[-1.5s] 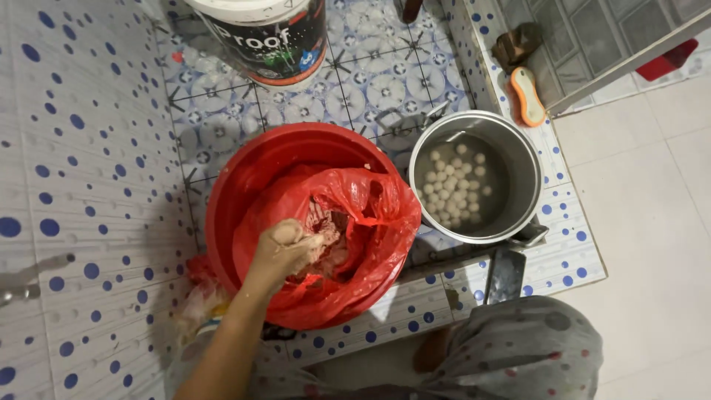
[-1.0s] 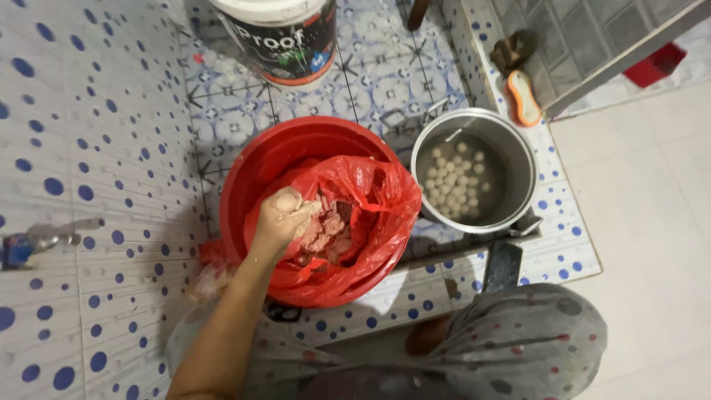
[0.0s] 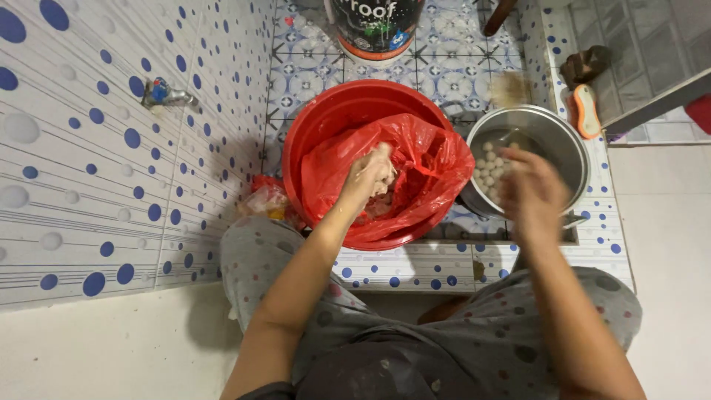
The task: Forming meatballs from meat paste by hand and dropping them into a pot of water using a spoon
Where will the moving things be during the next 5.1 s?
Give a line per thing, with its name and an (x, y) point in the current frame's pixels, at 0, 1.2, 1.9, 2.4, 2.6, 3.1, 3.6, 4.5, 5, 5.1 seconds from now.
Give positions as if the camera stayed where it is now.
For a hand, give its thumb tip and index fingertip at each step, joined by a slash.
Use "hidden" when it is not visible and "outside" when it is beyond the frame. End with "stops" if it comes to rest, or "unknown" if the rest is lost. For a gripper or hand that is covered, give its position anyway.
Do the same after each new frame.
gold metal spoon: (512, 102) (420, 128) (401, 152) (424, 170) (504, 152) (520, 121) (414, 194) (401, 169) (457, 128) (458, 127)
pale meatball: hidden hidden (382, 161) (410, 156) (493, 135) hidden hidden hidden hidden hidden
left hand: (386, 150)/(389, 170) (395, 155)/(394, 161) (407, 169)/(393, 177) (383, 182)/(383, 177) (385, 179)/(381, 180) (391, 169)/(383, 173) (411, 173)/(411, 169) (368, 146)/(374, 153) (409, 171)/(392, 169) (386, 150)/(391, 167)
right hand: (518, 166)/(507, 151) (448, 167)/(437, 159) (437, 190)/(428, 179) (455, 191)/(450, 188) (517, 173)/(513, 169) (530, 154)/(526, 146) (438, 202)/(430, 198) (429, 198)/(416, 185) (486, 165)/(479, 156) (487, 164)/(480, 155)

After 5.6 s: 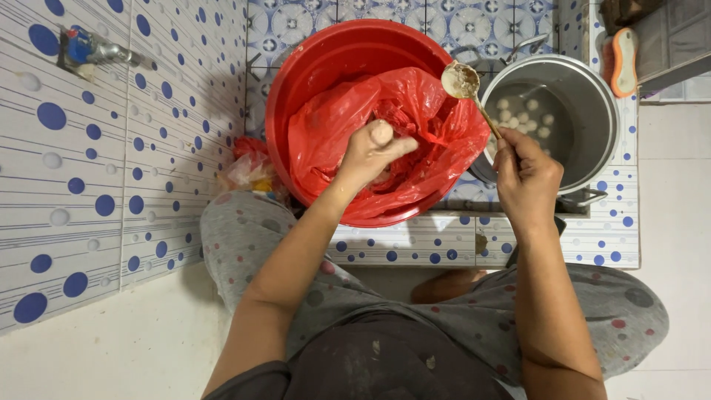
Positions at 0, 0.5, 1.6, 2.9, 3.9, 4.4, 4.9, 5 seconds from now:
gold metal spoon: (471, 94) (467, 97) (407, 155) outside (573, 244) (590, 304) (499, 235) (498, 223)
handful of meat paste: (382, 138) (383, 145) (379, 157) hidden (368, 115) (382, 140) (381, 129) (380, 136)
pale meatball: (381, 132) (377, 136) (386, 146) hidden hidden hidden hidden hidden
left hand: (414, 141)/(393, 146) (405, 143)/(394, 148) (388, 151)/(386, 149) (381, 164)/(380, 154) (365, 91)/(356, 68) (388, 79)/(395, 78) (396, 109)/(388, 111) (400, 113)/(380, 114)
right hand: (502, 142)/(495, 131) (500, 144)/(490, 133) (436, 183)/(426, 178) (705, 241)/(707, 247) (591, 302)/(579, 284) (613, 364)/(596, 341) (533, 270)/(519, 262) (524, 252)/(510, 255)

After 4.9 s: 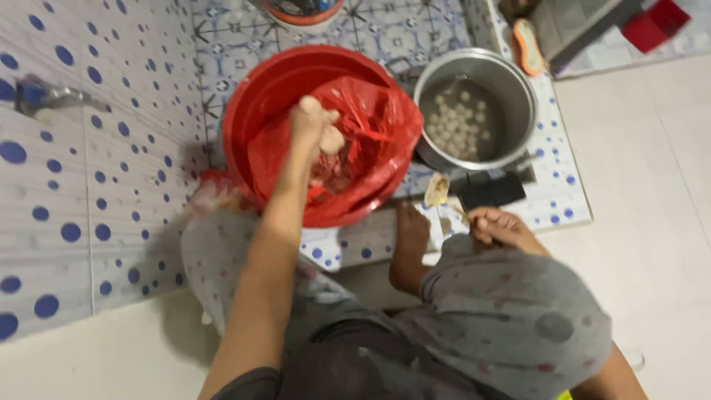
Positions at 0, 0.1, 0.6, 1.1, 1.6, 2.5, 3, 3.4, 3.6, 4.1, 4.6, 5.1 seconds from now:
gold metal spoon: (444, 199) (443, 190) (379, 79) (382, 61) (382, 75) (347, 89) (368, 125) (464, 125) (463, 124) (439, 183) (449, 193) (453, 155)
black smartphone: (492, 192) (492, 192) (492, 192) (492, 192) (492, 192) (492, 192) (492, 192) (492, 192) (492, 192) (496, 170) (501, 167) (453, 118)
handful of meat paste: (329, 136) (328, 141) (336, 133) (338, 115) (335, 104) (333, 121) (342, 141) (339, 154) (338, 158) (335, 169) (331, 159) (334, 139)
pale meatball: hidden hidden hidden hidden hidden (330, 112) (351, 116) (452, 121) hidden hidden hidden hidden
left hand: (338, 116)/(331, 119) (340, 117)/(324, 122) (350, 121)/(341, 126) (355, 110)/(348, 112) (361, 109)/(355, 95) (356, 115)/(346, 120) (352, 143)/(351, 136) (342, 169)/(331, 151) (344, 172)/(339, 161) (339, 177)/(339, 167) (337, 149)/(334, 156) (335, 125)/(336, 125)
right hand: (479, 221)/(467, 218) (469, 209)/(459, 216) (414, 94)/(410, 99) (409, 89)/(403, 92) (412, 99)/(407, 106) (384, 115)/(380, 108) (396, 136)/(392, 137) (478, 131)/(477, 131) (486, 126)/(483, 126) (458, 190)/(464, 189) (468, 202)/(476, 201) (466, 174)/(464, 178)

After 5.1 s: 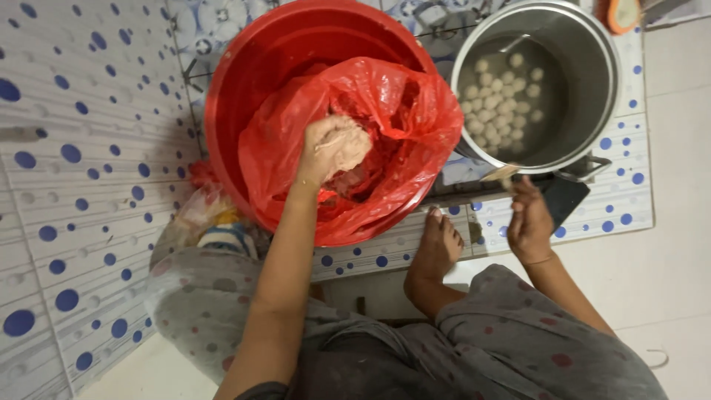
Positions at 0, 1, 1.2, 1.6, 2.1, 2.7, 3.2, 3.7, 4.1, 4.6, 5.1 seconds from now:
gold metal spoon: (503, 174) (499, 115) (491, 109) (441, 113) (395, 115) (377, 143) (516, 96) (520, 118) (521, 117) (524, 113) (544, 95)
handful of meat paste: (349, 146) (353, 149) (351, 149) (354, 143) (343, 137) (350, 147) (351, 153) (352, 159) (353, 164) (341, 152) (354, 153)
pale meatball: hidden (347, 132) (344, 134) (347, 132) (355, 135) (362, 139) (499, 83) hidden hidden hidden hidden
left hand: (351, 128)/(352, 126) (374, 144)/(362, 133) (380, 140)/(355, 148) (376, 147)/(360, 126) (378, 136)/(369, 113) (370, 144)/(368, 145) (362, 159)/(351, 140) (346, 172)/(340, 150) (355, 174)/(354, 166) (358, 135)/(344, 127) (366, 129)/(367, 145)
right hand: (518, 206)/(513, 204) (508, 169)/(499, 178) (508, 163)/(500, 175) (478, 160)/(471, 167) (441, 157)/(436, 152) (415, 173)/(411, 174) (540, 119)/(534, 122) (543, 136)/(541, 139) (545, 134)/(545, 137) (557, 138)/(551, 136) (578, 128)/(567, 133)

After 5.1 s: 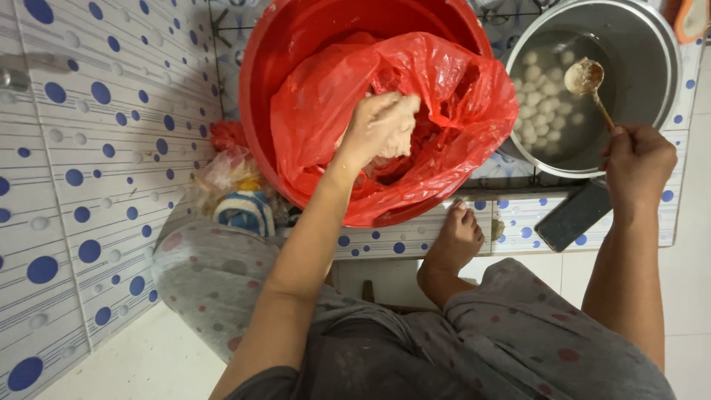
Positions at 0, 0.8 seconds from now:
left hand: (414, 102)/(410, 119) (423, 120)/(420, 105)

